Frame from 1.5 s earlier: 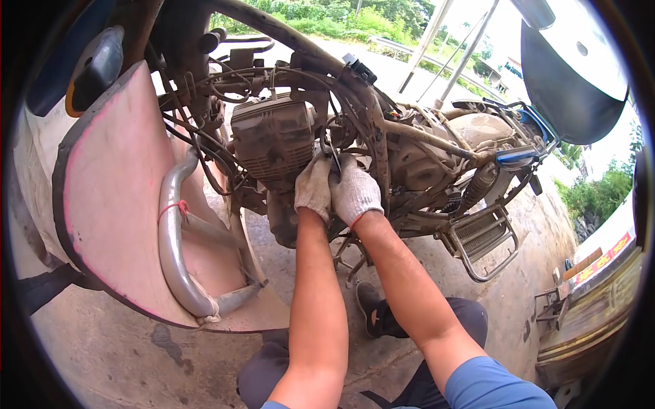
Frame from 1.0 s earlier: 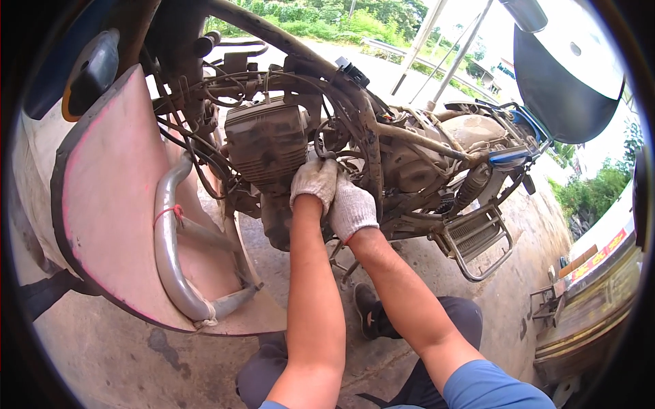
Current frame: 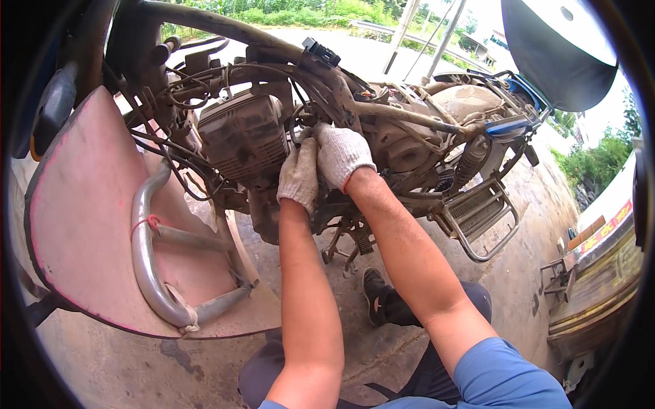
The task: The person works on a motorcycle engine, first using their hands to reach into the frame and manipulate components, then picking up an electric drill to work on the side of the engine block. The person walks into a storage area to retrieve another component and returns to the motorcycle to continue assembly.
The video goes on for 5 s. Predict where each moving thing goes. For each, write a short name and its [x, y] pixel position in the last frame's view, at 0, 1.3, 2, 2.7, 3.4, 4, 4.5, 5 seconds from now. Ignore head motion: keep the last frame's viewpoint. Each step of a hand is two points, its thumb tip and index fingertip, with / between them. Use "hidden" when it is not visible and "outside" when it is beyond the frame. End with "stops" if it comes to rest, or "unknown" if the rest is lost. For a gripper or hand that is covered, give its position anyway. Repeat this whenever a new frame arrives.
small metal wrench: [306, 133] [321, 146] [304, 137] [297, 128] [309, 151] [313, 154] [309, 148] [306, 143]
left hand: [308, 139]/[311, 139] [310, 141]/[308, 137] [301, 150]/[311, 133] [291, 144]/[300, 133] [295, 146]/[301, 133] [304, 149]/[308, 136] [300, 138]/[308, 147] [290, 143]/[311, 143]
right hand: [319, 141]/[321, 139] [322, 169]/[323, 156] [315, 156]/[316, 144] [303, 130]/[313, 131] [311, 159]/[314, 150] [310, 155]/[316, 146] [314, 167]/[317, 157] [314, 162]/[315, 153]

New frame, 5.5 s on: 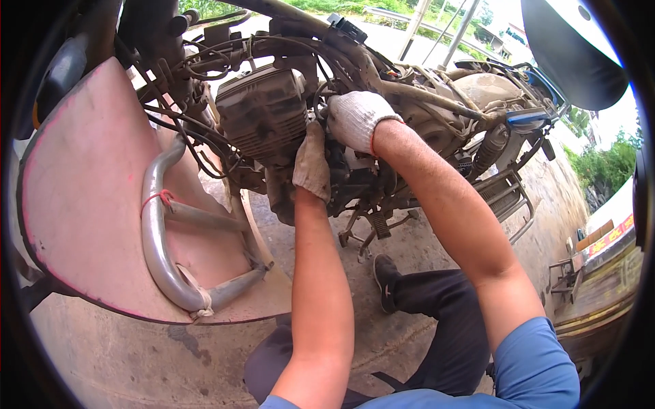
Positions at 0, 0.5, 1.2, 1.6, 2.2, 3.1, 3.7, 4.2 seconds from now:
small metal wrench: [322, 112] [322, 112] [321, 111] [329, 123] [304, 168] hidden hidden hidden
left hand: [307, 118]/[327, 119] [305, 118]/[329, 118] [307, 117]/[326, 121] [316, 118]/[322, 119] [294, 140]/[288, 122] [319, 158]/[313, 160] [309, 127]/[302, 106] [298, 127]/[296, 117]
right hand: [331, 116]/[340, 116] [337, 138]/[340, 130] [334, 112]/[340, 109] [333, 137]/[335, 127] [317, 180]/[313, 168] [338, 116]/[332, 100] [348, 115]/[341, 95] [340, 106]/[334, 98]

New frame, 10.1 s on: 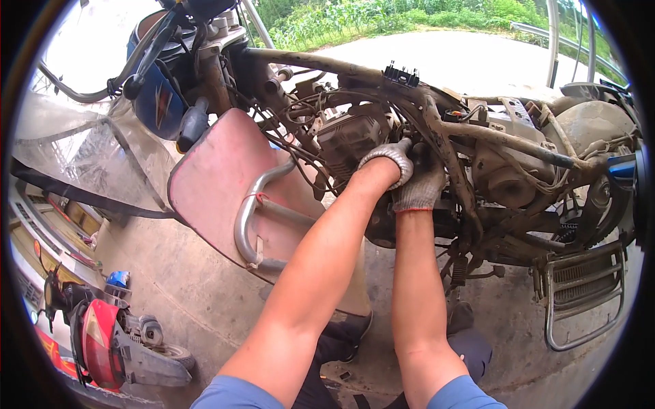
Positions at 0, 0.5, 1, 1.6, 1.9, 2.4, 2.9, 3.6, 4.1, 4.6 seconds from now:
right hand: [433, 145]/[424, 134] [432, 151]/[425, 137] [433, 159]/[423, 143] [426, 161]/[421, 141] [427, 162]/[421, 140] [427, 158]/[420, 135] [426, 152]/[412, 131] [426, 152]/[415, 134] [425, 149]/[413, 133] [426, 149]/[410, 132]

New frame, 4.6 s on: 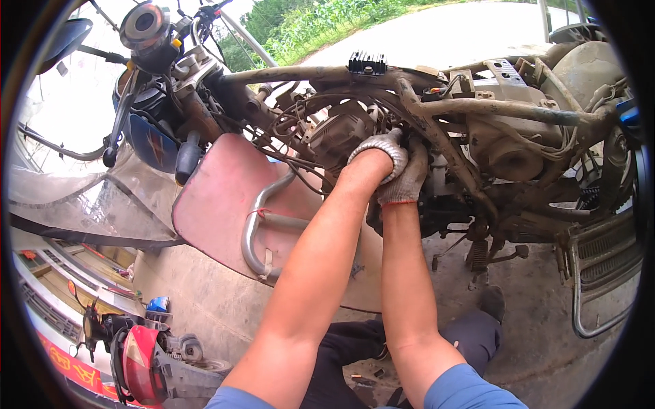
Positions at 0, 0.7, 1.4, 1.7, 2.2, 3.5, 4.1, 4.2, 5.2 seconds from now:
small metal wrench: hidden hidden hidden hidden [417, 197] [416, 152] [411, 143] [408, 144] [411, 139]
left hand: [401, 146]/[397, 133] [400, 146]/[399, 132] [403, 146]/[401, 133] [403, 173]/[406, 152] [404, 161]/[413, 150] [394, 151]/[414, 147] [400, 152]/[417, 147] [393, 151]/[412, 145] [394, 142]/[414, 152]
right hand: [417, 136]/[397, 122] [420, 137]/[401, 121] [418, 133]/[400, 122] [420, 161]/[405, 147] [425, 217]/[429, 216] [415, 161]/[427, 158] [414, 169]/[421, 157] [411, 167]/[418, 155] [419, 158]/[425, 157]

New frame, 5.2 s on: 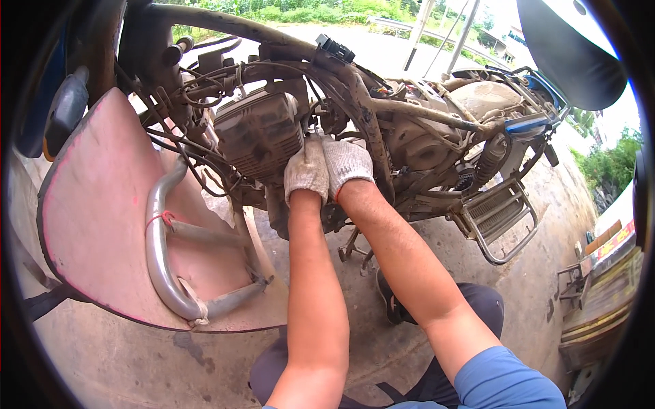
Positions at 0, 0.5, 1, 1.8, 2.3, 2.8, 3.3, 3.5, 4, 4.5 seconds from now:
small metal wrench: [317, 133] [312, 132] [317, 131] [316, 135] [317, 136] [317, 138] [321, 126] [321, 128] [322, 132] [314, 120]
left hand: [309, 133]/[314, 147] [308, 136]/[319, 131] [315, 137]/[326, 127] [311, 138]/[325, 131] [308, 139]/[323, 131] [312, 138]/[317, 138] [318, 139]/[328, 124] [312, 135]/[323, 120] [319, 136]/[324, 135] [312, 130]/[323, 117]
right hand: [326, 151]/[328, 151] [324, 144]/[327, 142] [330, 139]/[334, 136] [331, 144]/[335, 141] [327, 126]/[333, 121] [326, 158]/[333, 148] [335, 140]/[339, 131] [331, 133]/[334, 127] [325, 156]/[332, 144] [331, 137]/[334, 129]

